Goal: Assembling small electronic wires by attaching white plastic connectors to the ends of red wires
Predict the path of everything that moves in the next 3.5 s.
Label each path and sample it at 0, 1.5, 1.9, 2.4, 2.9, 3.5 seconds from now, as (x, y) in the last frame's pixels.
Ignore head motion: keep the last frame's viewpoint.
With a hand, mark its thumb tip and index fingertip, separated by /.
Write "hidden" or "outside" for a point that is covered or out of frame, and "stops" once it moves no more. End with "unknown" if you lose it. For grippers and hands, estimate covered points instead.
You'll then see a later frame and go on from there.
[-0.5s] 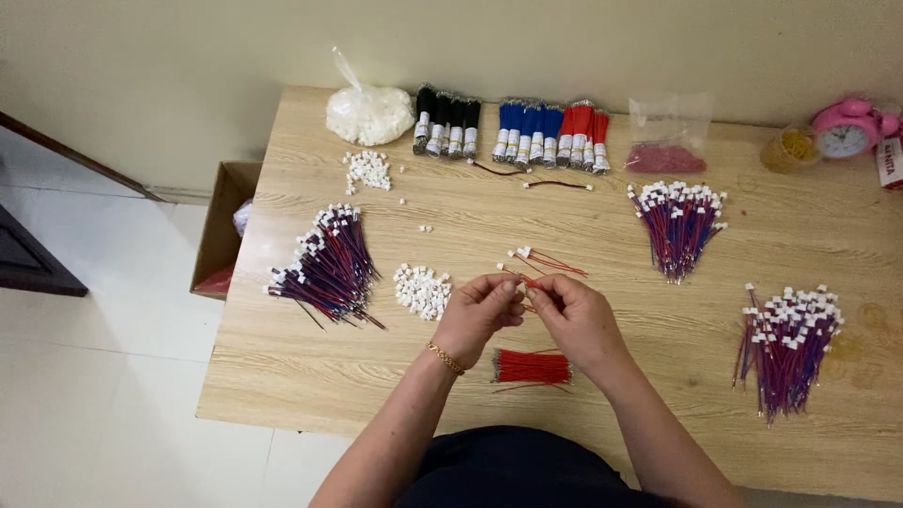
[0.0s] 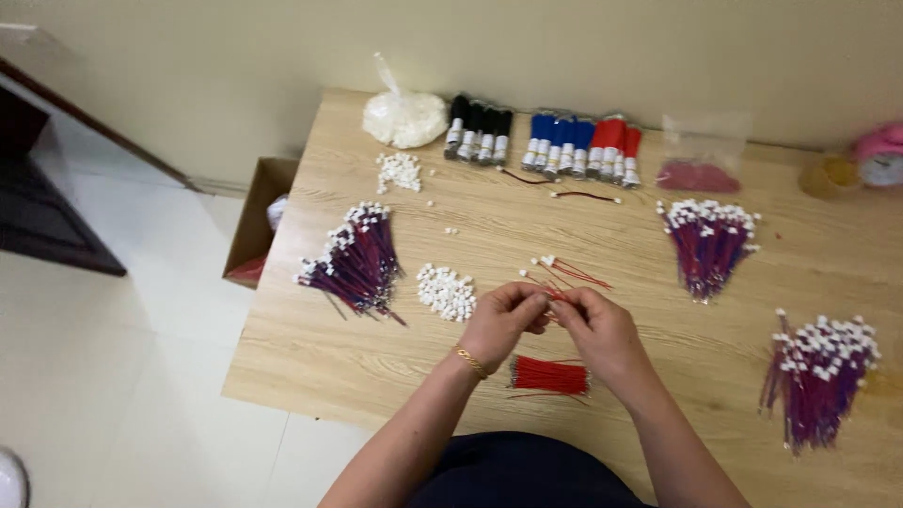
small bunch of red wires: (557, 295) (566, 298) (558, 300) (555, 298) (606, 274) (558, 292)
left hand: (545, 299)/(547, 295) (533, 288)/(541, 289) (536, 294)/(540, 297) (542, 295)/(542, 298) (482, 283)/(480, 273) (538, 285)/(543, 278)
right hand: (555, 307)/(553, 304) (554, 305)/(562, 303) (551, 307)/(559, 304) (545, 301)/(548, 302) (603, 280)/(601, 277) (561, 300)/(557, 301)

